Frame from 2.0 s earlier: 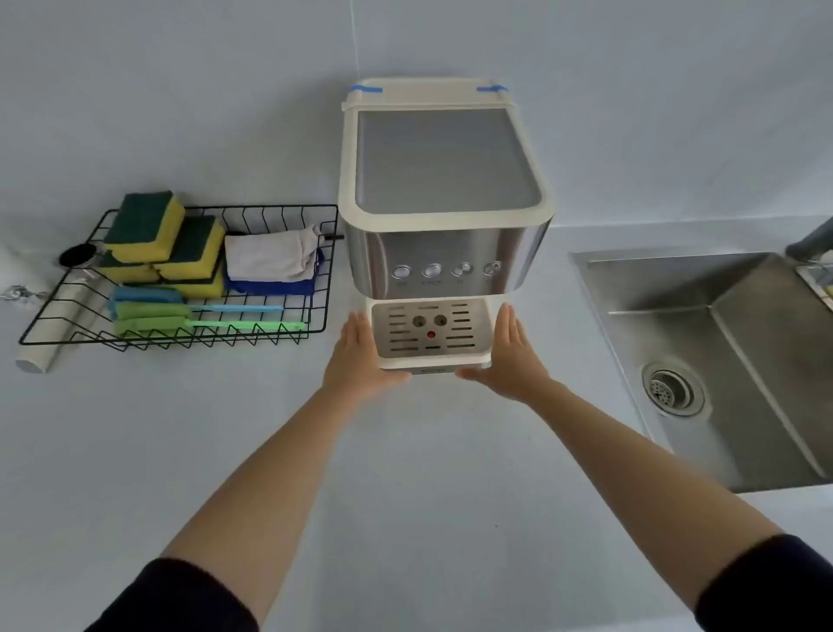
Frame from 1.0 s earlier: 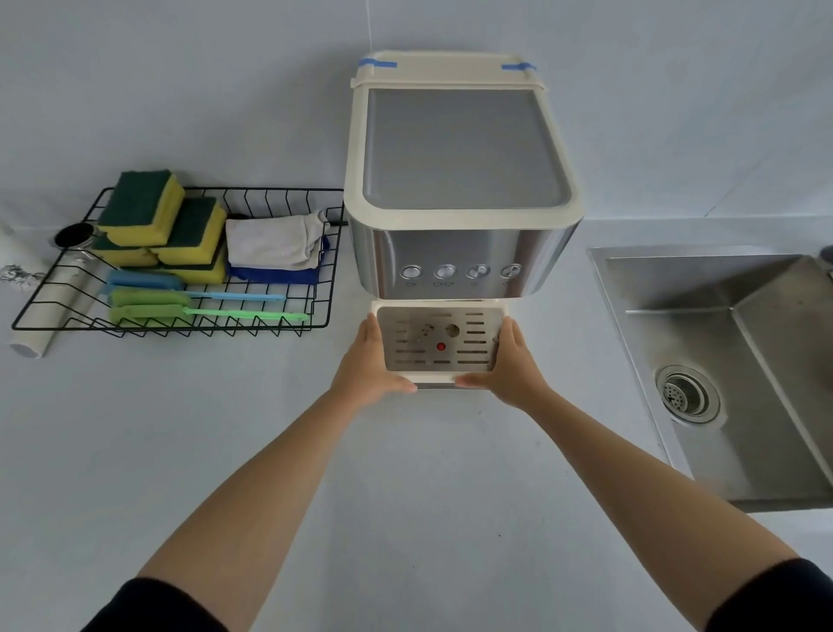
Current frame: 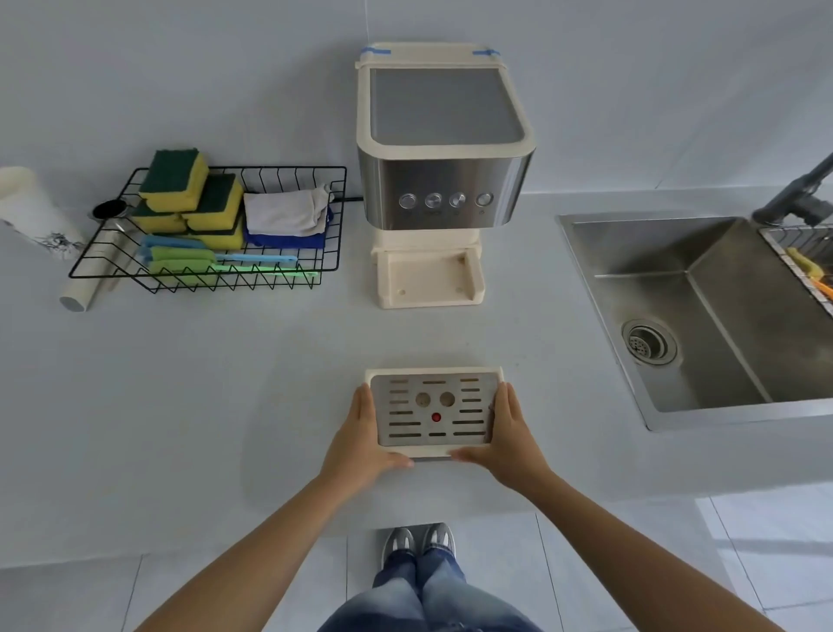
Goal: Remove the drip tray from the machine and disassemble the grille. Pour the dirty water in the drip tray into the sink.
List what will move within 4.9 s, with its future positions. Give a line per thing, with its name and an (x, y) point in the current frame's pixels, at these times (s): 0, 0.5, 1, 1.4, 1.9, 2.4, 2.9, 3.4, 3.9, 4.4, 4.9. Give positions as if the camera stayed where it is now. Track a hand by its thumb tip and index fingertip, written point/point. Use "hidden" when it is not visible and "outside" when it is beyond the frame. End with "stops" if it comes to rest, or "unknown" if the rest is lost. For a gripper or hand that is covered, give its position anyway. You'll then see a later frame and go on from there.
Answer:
cream drip tray with red float: (435, 412) (433, 418) (433, 418) (433, 418) (433, 418) (433, 418) (433, 418) (433, 418) (434, 415) (442, 402) (518, 350)
slotted metal grille: (435, 408) (432, 413) (434, 413) (439, 406) (501, 352) (557, 326) (554, 332) (554, 323) stops
left hand: (415, 459)/(373, 379) (417, 444)/(381, 367) (427, 449)/(421, 403) (431, 441)/(424, 397) (495, 382)/(488, 345) (552, 350)/(535, 322) (544, 354)/(531, 310) (466, 345)/(436, 289) (378, 397)/(354, 394) (384, 379)/(369, 397) (481, 343)/(457, 333)
right hand: (446, 450)/(480, 382) (447, 441)/(467, 377) (445, 446)/(440, 403) (449, 437)/(446, 394) (509, 385)/(509, 347) (566, 351)/(558, 321) (563, 352)/(549, 309) (519, 394)/(526, 315) (478, 423)/(496, 365) (488, 401)/(509, 353) (560, 349)/(572, 311)

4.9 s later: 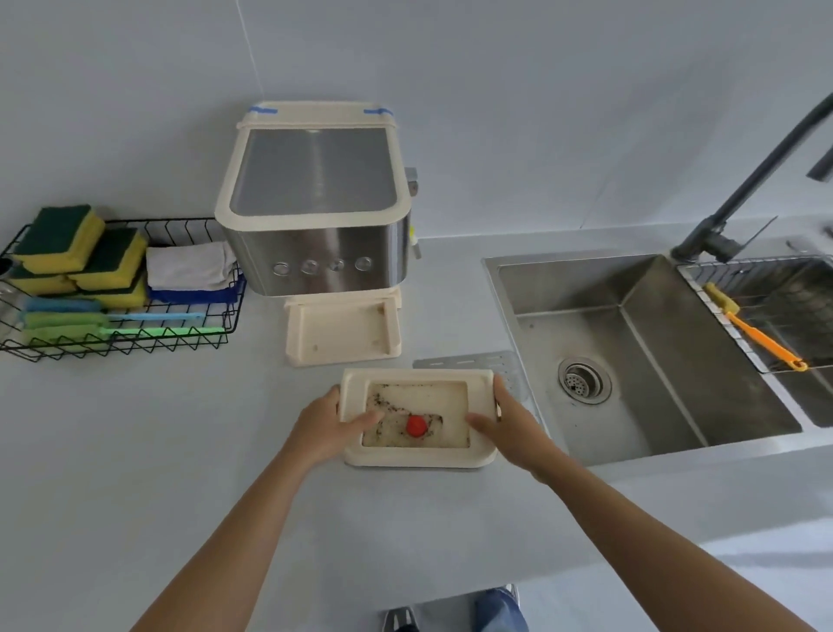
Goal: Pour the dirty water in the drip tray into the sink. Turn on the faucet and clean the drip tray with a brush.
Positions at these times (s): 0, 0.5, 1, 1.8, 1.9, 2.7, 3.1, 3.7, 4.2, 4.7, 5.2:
cream drip tray with red float: (418, 417) (574, 343) (710, 304) (676, 319) (677, 316) (659, 331) (679, 316) (690, 313) (680, 344) (675, 329) (684, 300)
left hand: (381, 409)/(363, 395) (551, 391)/(509, 328) (673, 350)/(615, 288) (646, 343)/(616, 297) (640, 338)/(617, 295) (645, 312)/(602, 276) (659, 298)/(623, 269) (671, 292)/(623, 273) (658, 321)/(608, 311) (645, 289)/(586, 295) (621, 287)/(617, 303)
right hand: (465, 411)/(482, 366) (606, 345)/(612, 317) (725, 361)/(732, 268) (685, 368)/(677, 317) (686, 364)/(674, 315) (674, 359)/(631, 368) (686, 346)/(658, 349) (685, 338)/(680, 347) (680, 360)/(679, 368) (681, 352)/(703, 354) (700, 337)/(703, 293)

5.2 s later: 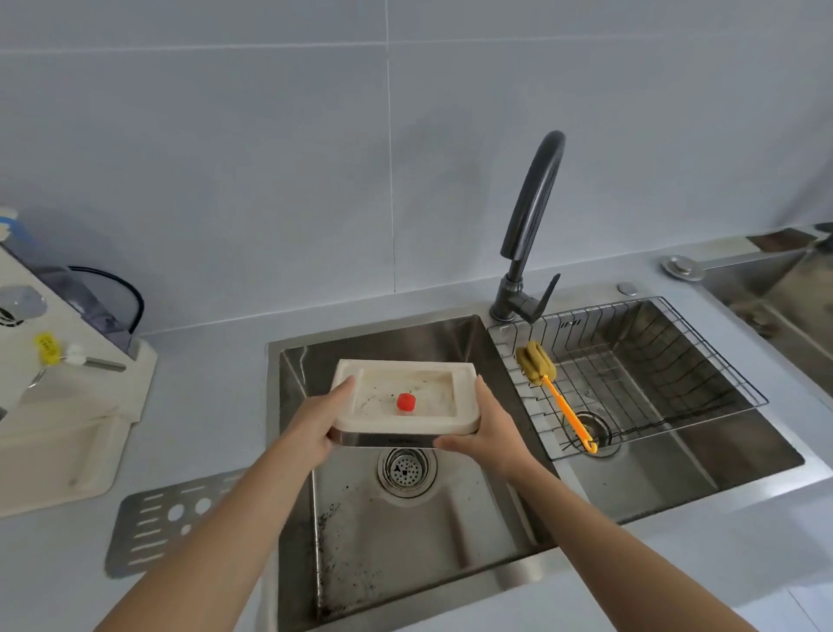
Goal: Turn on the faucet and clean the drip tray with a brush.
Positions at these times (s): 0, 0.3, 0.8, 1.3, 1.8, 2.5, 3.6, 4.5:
cream drip tray with red float: (406, 400) (453, 383) (454, 358) (452, 358) (456, 359) (464, 369) (485, 364) (513, 350)
sponge brush with orange handle: (557, 397) (557, 397) (557, 397) (557, 397) (557, 397) (557, 397) (584, 338) (528, 324)
dark faucet lever handle: (547, 295) (547, 295) (554, 291) (549, 297) (555, 298) (570, 281) stops
left hand: (358, 382)/(362, 399) (395, 372)/(405, 383) (403, 354)/(401, 359) (397, 353)/(395, 357) (401, 356)/(403, 360) (408, 361)/(413, 363) (427, 350)/(434, 354) (454, 321)/(463, 319)
right hand: (432, 441)/(449, 381) (486, 414)/(491, 355) (548, 261)/(541, 284) (539, 289)/(533, 292) (542, 293)/(533, 296) (556, 375)/(559, 388) (642, 341)/(617, 334) (594, 318)/(564, 310)

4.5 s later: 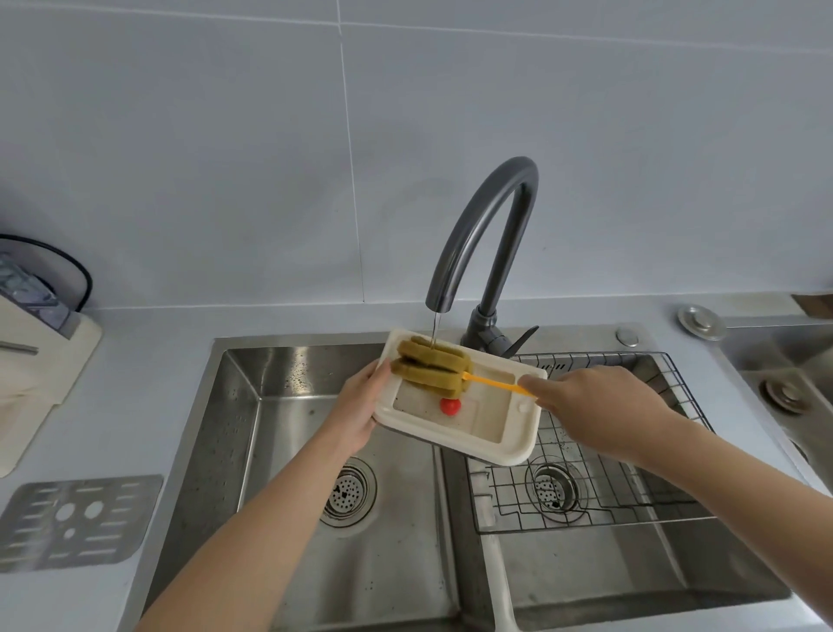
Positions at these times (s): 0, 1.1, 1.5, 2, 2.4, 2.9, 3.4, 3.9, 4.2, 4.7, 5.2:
cream drip tray with red float: (456, 400) (410, 375) (386, 367) (389, 368) (388, 370) (401, 354) (430, 359) (478, 372) (477, 366) (448, 366) (417, 361)
sponge brush with orange handle: (471, 377) (422, 365) (414, 373) (425, 344) (438, 355) (479, 381) (513, 369) (487, 355) (471, 381) (478, 393) (460, 358)
left hand: (392, 356)/(408, 353) (346, 334)/(362, 328) (331, 319)/(339, 309) (341, 314)/(350, 308) (343, 321)/(349, 313) (353, 320)/(357, 305) (372, 315)/(382, 309) (412, 324)/(430, 316) (411, 321)/(428, 317) (388, 320)/(401, 305) (360, 321)/(372, 307)
right hand: (544, 387)/(513, 369) (497, 354)/(455, 338) (498, 356)/(448, 341) (511, 354)/(462, 323) (537, 398)/(493, 350) (558, 399)/(527, 384) (611, 388)/(568, 369) (574, 400)/(528, 343) (559, 417)/(506, 369) (574, 393)/(513, 364) (559, 371)/(499, 337)

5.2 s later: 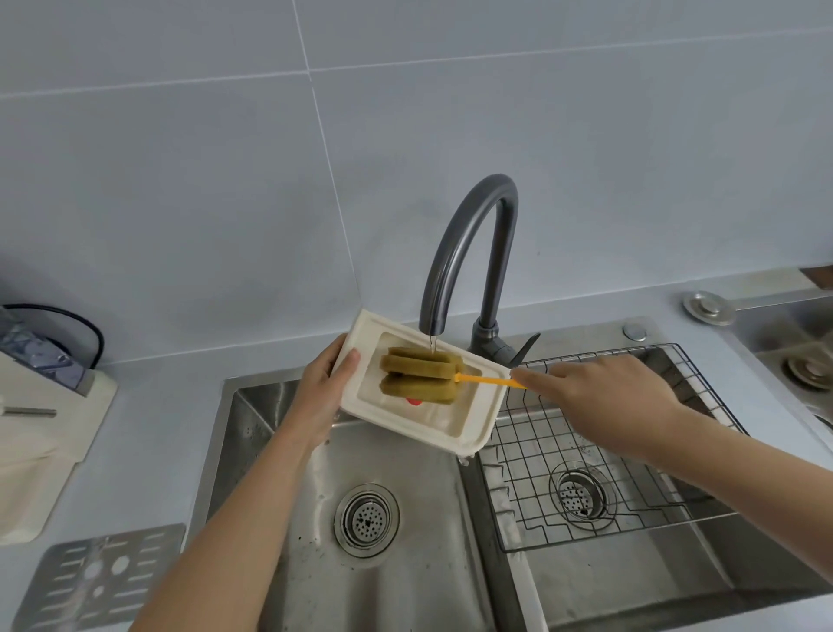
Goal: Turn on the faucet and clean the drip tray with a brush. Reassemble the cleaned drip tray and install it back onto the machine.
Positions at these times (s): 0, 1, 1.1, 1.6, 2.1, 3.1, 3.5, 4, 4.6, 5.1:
cream drip tray with red float: (420, 383) (386, 374) (387, 375) (402, 399) (411, 403) (405, 404) (407, 404) (387, 423) (358, 477) (369, 485)
sponge brush with orange handle: (459, 378) (500, 454) (524, 468) (567, 445) (517, 450) (526, 485) stops
left hand: (360, 349)/(370, 335) (328, 350)/(331, 336) (324, 351)/(330, 339) (330, 381)/(339, 378) (339, 387)/(348, 387) (335, 390)/(345, 391) (337, 392)/(347, 393) (315, 405)/(326, 408) (325, 471)/(315, 444) (348, 472)/(327, 443)
right hand: (562, 380)/(497, 352) (606, 448)/(549, 426) (625, 465)/(574, 447) (602, 487)/(600, 504) (535, 482)/(529, 493) (538, 302)/(532, 331) (522, 286)/(486, 318) (424, 469)/(426, 392) (392, 526)/(391, 471) (399, 516)/(396, 514)

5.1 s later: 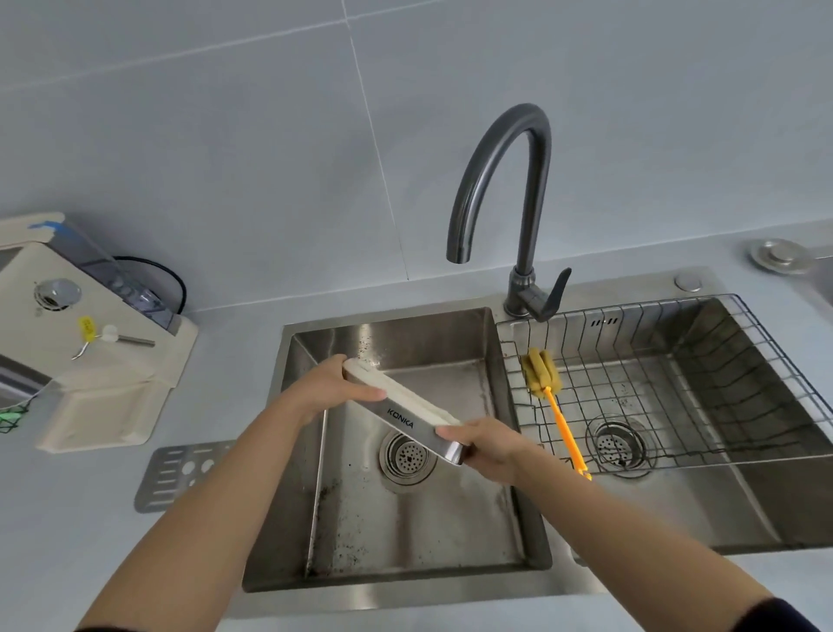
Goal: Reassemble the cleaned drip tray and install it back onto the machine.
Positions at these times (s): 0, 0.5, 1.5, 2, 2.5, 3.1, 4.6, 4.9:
cream drip tray with red float: (406, 410) (411, 404) (409, 407) (419, 417) (410, 421) (385, 352) (169, 510) (109, 562)
left hand: (387, 397)/(369, 373) (398, 378)/(372, 372) (391, 396)/(383, 393) (396, 390)/(384, 392) (390, 400)/(379, 404) (327, 355)/(324, 325) (102, 558)/(109, 488) (34, 606)/(60, 542)
right hand: (432, 437)/(431, 439) (433, 420)/(428, 425) (438, 405)/(436, 429) (443, 411)/(442, 426) (438, 412)/(437, 429) (436, 349)/(462, 315) (236, 514)/(231, 482) (160, 570)/(192, 521)

